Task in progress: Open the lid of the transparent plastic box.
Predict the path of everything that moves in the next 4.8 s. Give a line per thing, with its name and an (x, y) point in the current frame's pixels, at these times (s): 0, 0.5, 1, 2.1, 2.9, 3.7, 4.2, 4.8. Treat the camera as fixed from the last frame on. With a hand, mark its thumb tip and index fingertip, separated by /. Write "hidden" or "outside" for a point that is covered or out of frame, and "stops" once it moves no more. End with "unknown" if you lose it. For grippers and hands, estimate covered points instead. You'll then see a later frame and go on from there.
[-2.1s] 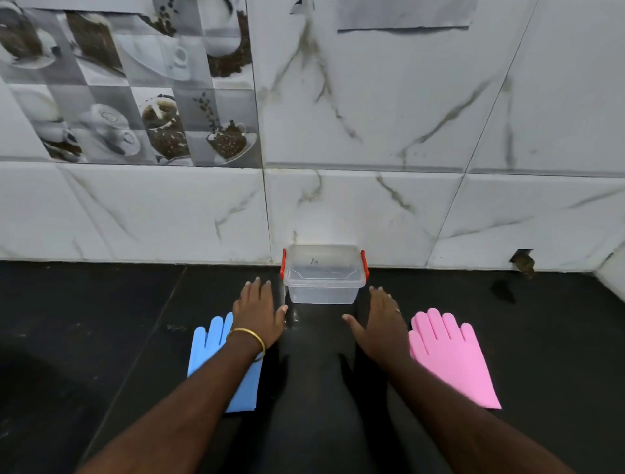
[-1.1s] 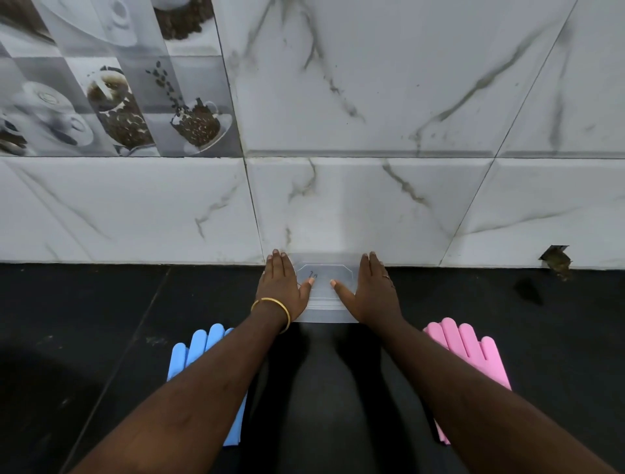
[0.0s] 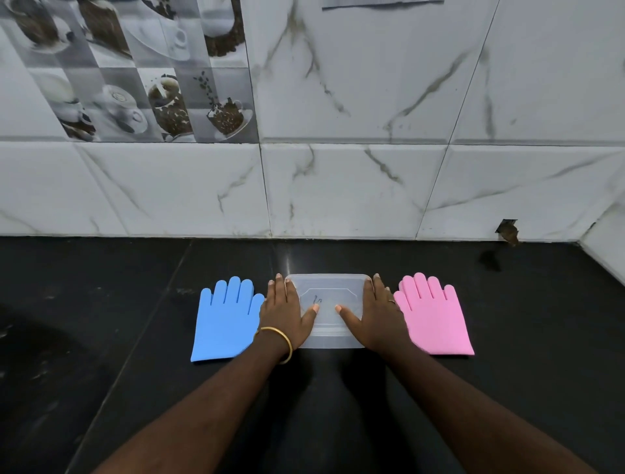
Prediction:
left hand: (314, 303)/(286, 277) (281, 285)/(278, 302) (285, 302)/(278, 299) (352, 335)/(347, 265) (353, 338)/(346, 274) (316, 276)/(308, 262) (279, 316)/(287, 318) (285, 312)/(287, 313)
right hand: (339, 306)/(370, 277) (291, 298)/(306, 269) (292, 303)/(306, 272) (372, 285)/(390, 277) (385, 300)/(380, 311) (349, 279)/(361, 258) (294, 344)/(278, 285) (293, 340)/(277, 289)

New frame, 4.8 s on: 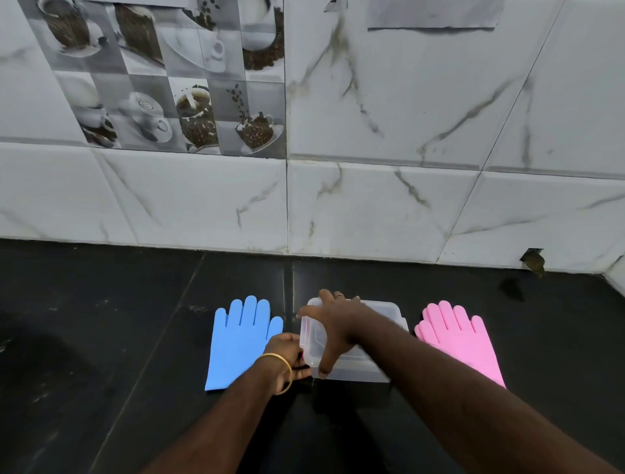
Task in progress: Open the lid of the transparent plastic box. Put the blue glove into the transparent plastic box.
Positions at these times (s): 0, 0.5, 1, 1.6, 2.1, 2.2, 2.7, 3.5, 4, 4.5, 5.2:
transparent plastic lid: (353, 334) (355, 330) (376, 315) (370, 247) (353, 264) (351, 272) (345, 296) stops
blue rubber glove: (241, 343) (241, 343) (241, 343) (241, 343) (241, 343) (241, 343) (241, 343) (245, 343) (250, 343) (266, 279) (348, 281)
left hand: (307, 339)/(309, 340) (309, 340)/(309, 343) (288, 321)/(290, 335) (324, 286)/(326, 284) (316, 272)/(312, 265) (314, 266)/(313, 275) (306, 278)/(310, 302) (239, 348)/(203, 347) (242, 362)/(224, 362) (256, 280)/(257, 277) (366, 361)/(363, 338)
right hand: (320, 374)/(300, 314) (325, 369)/(307, 305) (346, 341)/(327, 266) (373, 258)/(410, 200) (403, 264)/(401, 275) (401, 275)/(398, 281) (390, 306)/(385, 309) (347, 275)/(365, 265) (316, 299)/(335, 274) (276, 314)/(267, 332) (356, 273)/(353, 269)

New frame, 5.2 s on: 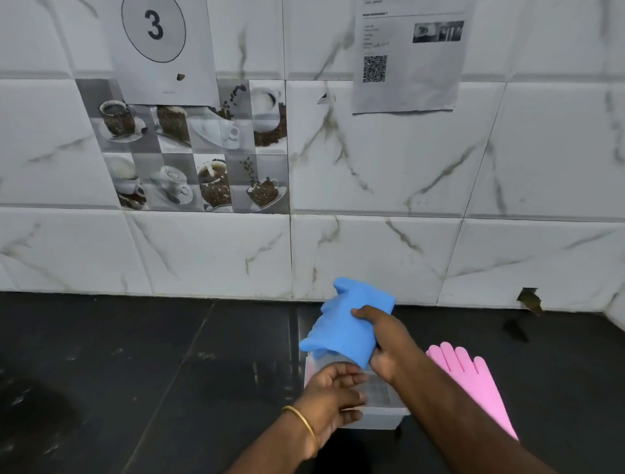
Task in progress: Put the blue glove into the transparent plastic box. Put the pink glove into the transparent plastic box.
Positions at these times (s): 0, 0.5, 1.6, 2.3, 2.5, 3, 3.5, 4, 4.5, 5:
blue rubber glove: (347, 323) (352, 341) (356, 370) (352, 379) (352, 381) (365, 386) (360, 385) (372, 386) (358, 398) (358, 398)
left hand: (365, 400)/(362, 377) (294, 312)/(347, 326) (335, 366)/(342, 365) (344, 377)/(345, 384) (335, 355)/(327, 345) (348, 402)/(352, 377) (353, 405)/(358, 369) (352, 395)/(352, 378) (486, 448)/(470, 416) (482, 407)/(475, 402)
right hand: (351, 314)/(350, 310) (369, 337)/(364, 332) (376, 374)/(368, 359) (372, 383)/(371, 375) (377, 383)/(372, 376) (381, 388)/(366, 371) (372, 380)/(366, 373) (381, 378)/(366, 372) (511, 360)/(514, 353) (507, 410)/(499, 430)

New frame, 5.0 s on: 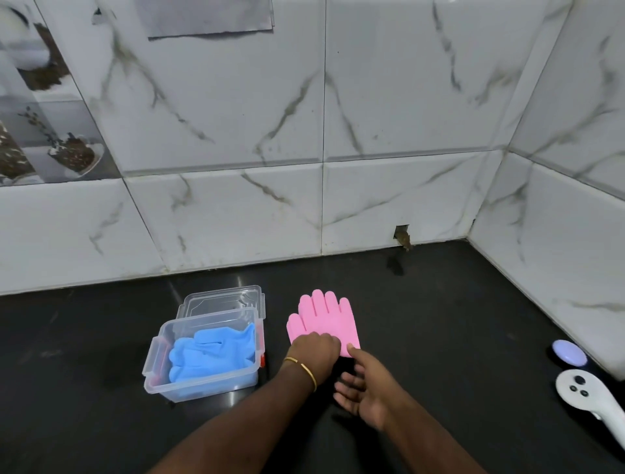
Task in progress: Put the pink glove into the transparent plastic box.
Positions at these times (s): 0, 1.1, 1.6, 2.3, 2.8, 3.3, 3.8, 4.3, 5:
pink rubber glove: (323, 327) (203, 251) (205, 326) (208, 336) (209, 342) (201, 345) (218, 350) stops
left hand: (330, 348)/(328, 344) (212, 296)/(243, 312) (150, 297)/(186, 304) (167, 314)/(191, 319) (179, 319)/(202, 329) (172, 324)/(170, 315) (190, 370)/(205, 332) (199, 368)/(209, 335) (199, 367)/(208, 336)
right hand: (343, 348)/(342, 366) (211, 243)/(211, 242) (223, 321)/(224, 317) (233, 334)/(226, 312) (231, 331)/(231, 316) (240, 327)/(228, 316) (238, 325)/(233, 323) (232, 329)/(231, 329) (231, 334)/(232, 334)

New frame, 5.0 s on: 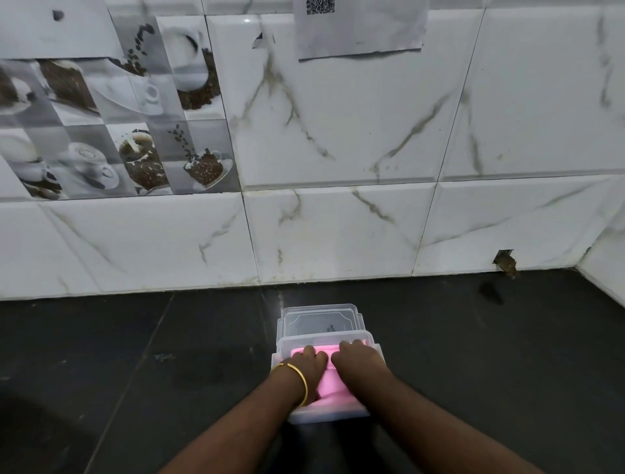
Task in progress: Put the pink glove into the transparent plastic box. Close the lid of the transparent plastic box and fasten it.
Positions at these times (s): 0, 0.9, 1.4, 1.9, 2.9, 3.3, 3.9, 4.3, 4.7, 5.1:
transparent plastic lid: (320, 323) (320, 321) (320, 318) (317, 283) (330, 373) (329, 376) (327, 369) (324, 352) stops
pink rubber glove: (330, 376) (324, 364) stops
left hand: (315, 389)/(318, 356) (278, 309)/(277, 322) (281, 306)/(284, 325) (251, 270)/(274, 283) (281, 384)/(282, 378) (279, 385)/(280, 379) (326, 364)/(297, 325) (322, 350)/(295, 313) (292, 352)/(264, 349) (301, 355)/(283, 359)
right hand: (347, 358)/(343, 356) (358, 308)/(372, 317) (349, 314)/(358, 324) (363, 268)/(364, 279) (377, 361)/(386, 350) (376, 370)/(385, 363) (327, 360)/(342, 321) (323, 347)/(337, 310) stops

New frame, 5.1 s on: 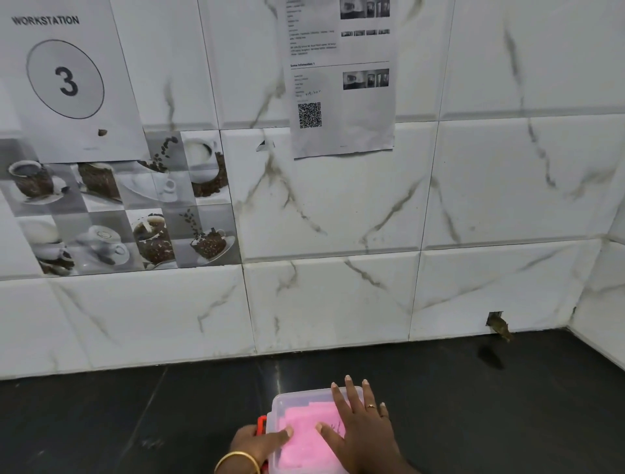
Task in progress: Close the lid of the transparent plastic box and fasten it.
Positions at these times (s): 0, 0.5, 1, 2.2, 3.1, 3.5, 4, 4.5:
transparent plastic box with red latches: (317, 438) (317, 438) (317, 438) (317, 438) (324, 444) (324, 423) (318, 374) (316, 355)
transparent plastic lid: (317, 430) (317, 430) (317, 430) (317, 430) (323, 432) (324, 412) (318, 366) (315, 348)
left hand: (299, 436)/(280, 441) (284, 425)/(276, 420) (324, 438)/(303, 395) (341, 461)/(305, 394) outside/(278, 441) (294, 449)/(280, 431) (294, 391)/(279, 387) (293, 369)/(282, 365)
right hand: (319, 424)/(334, 383) (320, 425)/(336, 382) (328, 420)/(337, 383) (369, 405)/(372, 423) (365, 466)/(376, 431) (362, 441)/(371, 419) (348, 386)/(358, 381) (342, 364)/(353, 358)

